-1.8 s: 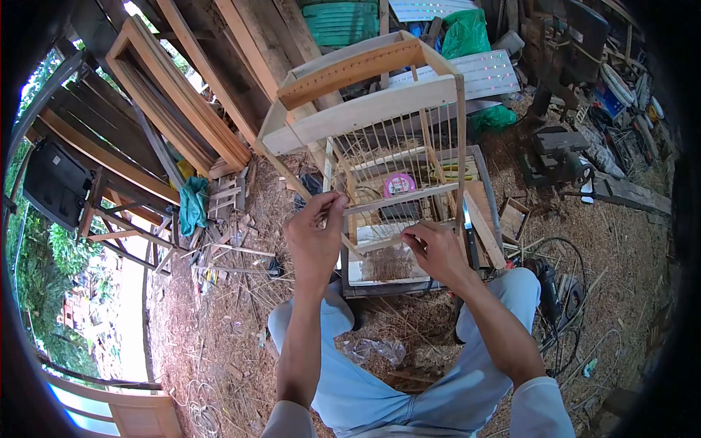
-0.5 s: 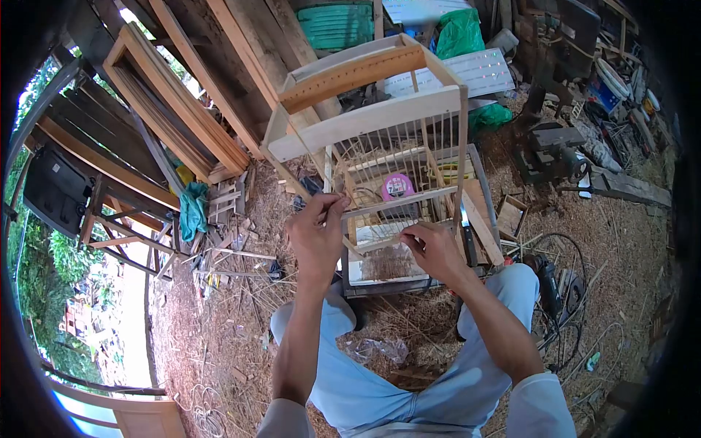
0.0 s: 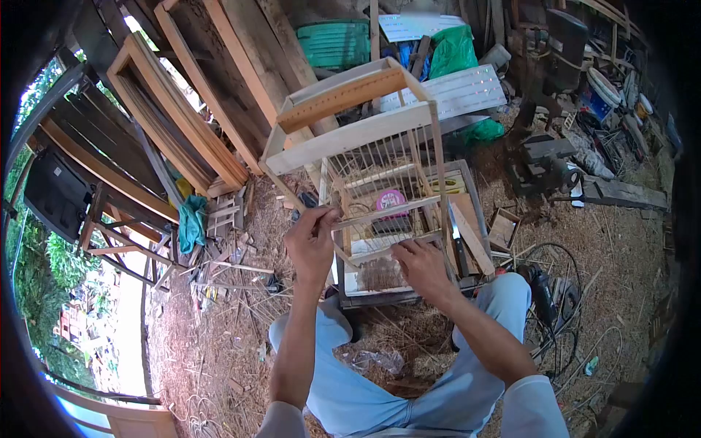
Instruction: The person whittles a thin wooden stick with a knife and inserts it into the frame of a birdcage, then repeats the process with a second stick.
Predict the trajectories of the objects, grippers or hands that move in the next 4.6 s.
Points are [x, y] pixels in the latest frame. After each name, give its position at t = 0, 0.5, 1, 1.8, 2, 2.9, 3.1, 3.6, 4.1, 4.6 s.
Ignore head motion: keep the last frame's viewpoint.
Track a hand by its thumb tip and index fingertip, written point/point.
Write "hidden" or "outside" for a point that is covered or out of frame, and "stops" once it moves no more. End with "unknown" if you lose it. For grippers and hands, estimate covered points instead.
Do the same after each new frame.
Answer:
knife with dark handle: [457, 241] [457, 241] [469, 237] [489, 230] [494, 228] [469, 238] [463, 233] [377, 336] [385, 333] [415, 312]
thin wooden stick: [333, 212] [322, 225] [311, 239] [300, 292] [317, 295] [361, 317] [365, 308] [398, 306] [399, 317] [398, 319]
left hand: [332, 210]/[331, 207] [301, 200]/[298, 197] [310, 239]/[313, 234] [307, 294]/[313, 291] [320, 296]/[327, 292] [333, 343]/[333, 333] [338, 336]/[336, 332] [349, 338]/[349, 330] [360, 343]/[363, 335] [357, 352]/[367, 348]
right hand: [403, 258]/[396, 246] [397, 255]/[395, 246] [429, 248]/[425, 238] [452, 236]/[461, 229] [470, 231]/[472, 227] [430, 245]/[432, 249] [444, 235]/[429, 222] [373, 343]/[355, 318] [374, 336]/[363, 338] [401, 317]/[393, 320]

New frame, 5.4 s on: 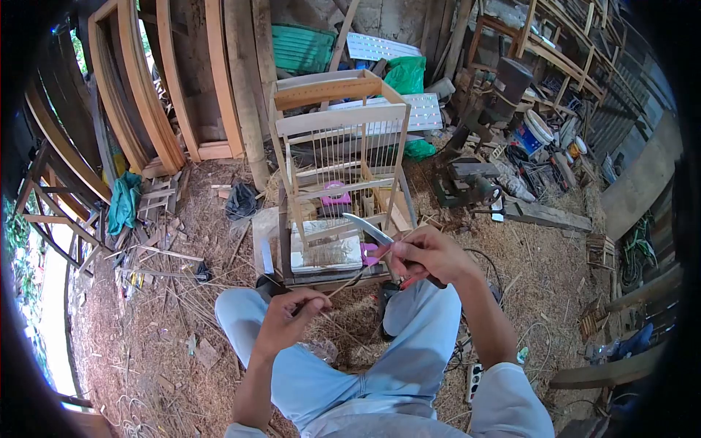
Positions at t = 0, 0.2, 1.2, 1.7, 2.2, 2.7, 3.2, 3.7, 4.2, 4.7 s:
knife with dark handle: [395, 245] [402, 241] [434, 216] [441, 212] [398, 233] [380, 270] [373, 273] [414, 239] [392, 243] [383, 250]
thin wooden stick: [368, 267] [366, 271] [372, 249] [375, 247] [369, 239] [374, 261] [374, 271] [379, 271] [347, 253] [287, 303]
left hand: [322, 299]/[327, 300] [314, 303]/[319, 305] [322, 295]/[324, 289] [322, 289]/[325, 284] [327, 280]/[331, 275] [338, 286]/[339, 280] [341, 293]/[345, 286] [320, 305]/[325, 300] [311, 254]/[314, 252] [251, 249]/[258, 249]
right hand: [390, 248]/[378, 258] [401, 240]/[389, 251] [411, 212]/[405, 212] [418, 205]/[417, 209] [394, 228]/[374, 224] [377, 258]/[351, 259] [372, 269]/[357, 278] [415, 235]/[403, 248] [378, 243]/[376, 244] [366, 253]/[362, 258]

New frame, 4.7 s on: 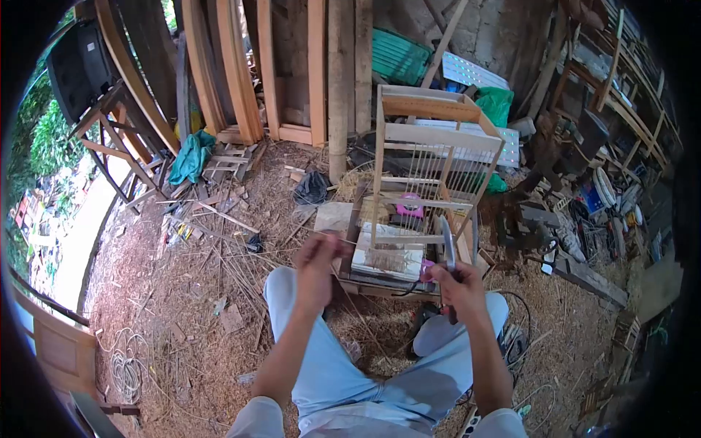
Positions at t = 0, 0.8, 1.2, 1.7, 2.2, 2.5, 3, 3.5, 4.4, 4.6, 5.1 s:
knife with dark handle: [451, 268] [426, 273] [440, 278] [506, 252] [460, 268] [517, 256] [453, 278] [475, 258] [448, 295] [458, 287] [460, 274]
thin wooden stick: [348, 293] [430, 259] [427, 287] [403, 269] [438, 278] [422, 282] [452, 249] [478, 241] [473, 271] [463, 277] [462, 268]
left hand: [330, 234]/[337, 236] [389, 283]/[391, 278] [386, 303]/[388, 298] [367, 288]/[369, 286] [390, 291]/[398, 286] [362, 290]/[367, 285] [403, 283]/[405, 282] [402, 291]/[406, 291] [410, 304]/[411, 308] [404, 306]/[403, 311] [410, 294]/[410, 289]
right hand: [435, 267]/[429, 271] [426, 267]/[410, 257] [442, 271]/[424, 284] [506, 248]/[489, 267] [463, 261]/[445, 268] [519, 246]/[506, 256] [452, 268]/[439, 251] [478, 249]/[457, 242] [445, 289]/[426, 291] [454, 280]/[441, 286] [456, 270]/[440, 272]

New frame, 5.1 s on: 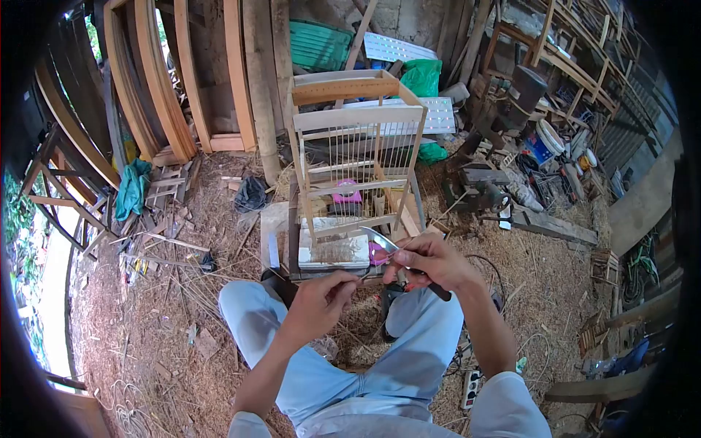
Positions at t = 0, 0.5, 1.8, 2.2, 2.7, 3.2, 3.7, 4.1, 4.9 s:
knife with dark handle: [402, 255] [401, 257] [403, 254] [374, 269] [426, 224] [367, 276] [373, 260] [410, 244] [383, 255]
thin wooden stick: [404, 247] [406, 244] [379, 265] [375, 262] [352, 277] [364, 258] [371, 261] [377, 266] [394, 226]
left hand: [355, 285]/[355, 280] [352, 285]/[355, 286] [339, 299]/[341, 298] [332, 292]/[335, 291] [300, 306]/[304, 308] [330, 286]/[333, 284] [335, 295]/[338, 298] [323, 306]/[325, 311] [341, 283]/[345, 277]
right hand: [396, 253]/[381, 257] [390, 256]/[378, 258] [404, 252]/[391, 256] [371, 267]/[358, 267] [423, 222]/[413, 225] [361, 263]/[341, 263] [372, 256]/[355, 265] [414, 228]/[401, 239] [382, 246]/[365, 254]

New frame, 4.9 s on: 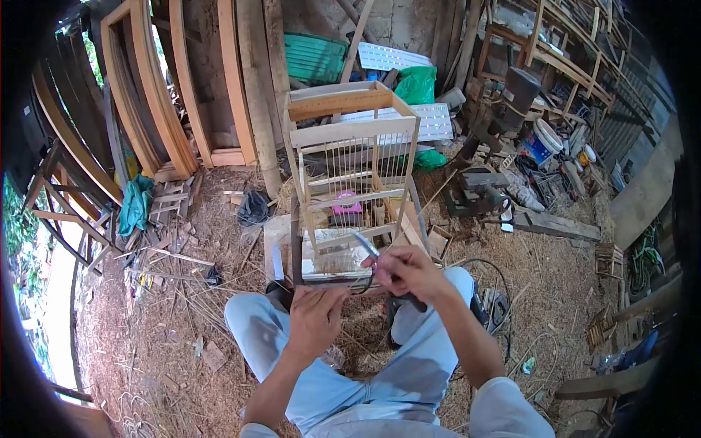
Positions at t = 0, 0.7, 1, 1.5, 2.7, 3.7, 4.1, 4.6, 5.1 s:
wooden birdcage frame: [350, 170] [350, 170] [350, 170] [350, 170] [350, 170] [347, 156] stops
knife with dark handle: [383, 264] [411, 248] [475, 213] hidden [418, 233] hidden hidden hidden hidden
thin wooden stick: [392, 235] [378, 270] [328, 272] [306, 276] [340, 223] [319, 189] [320, 186] [322, 184] [324, 200]
left hand: [342, 293]/[346, 287] [323, 298]/[334, 288] [282, 290]/[287, 286] [263, 270]/[270, 266] [316, 207]/[316, 203] [316, 186]/[313, 181] [319, 188]/[316, 184] [328, 195]/[323, 193] [328, 207]/[325, 208]
right hand: [380, 256]/[365, 264] [409, 241]/[396, 250] [464, 207]/[454, 207] [407, 233]/[407, 225] [369, 230]/[366, 223] [399, 203]/[398, 202] stops

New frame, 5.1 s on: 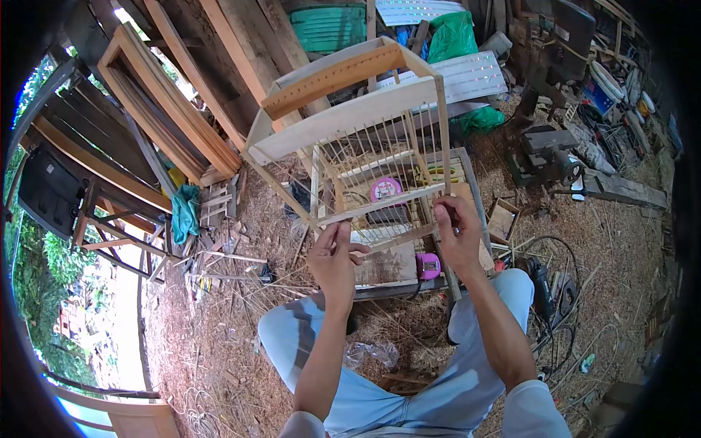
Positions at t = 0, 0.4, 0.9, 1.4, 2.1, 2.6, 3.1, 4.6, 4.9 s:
thin wooden stick: [340, 211] [344, 208] [343, 209] [341, 204] [339, 201] [309, 198] [316, 199] stops
left hand: [343, 221]/[345, 219] [356, 237]/[355, 232] [358, 245]/[355, 241] [363, 244]/[361, 240] [362, 245]/[359, 240] [293, 170]/[288, 162] [295, 172]/[294, 157] stops

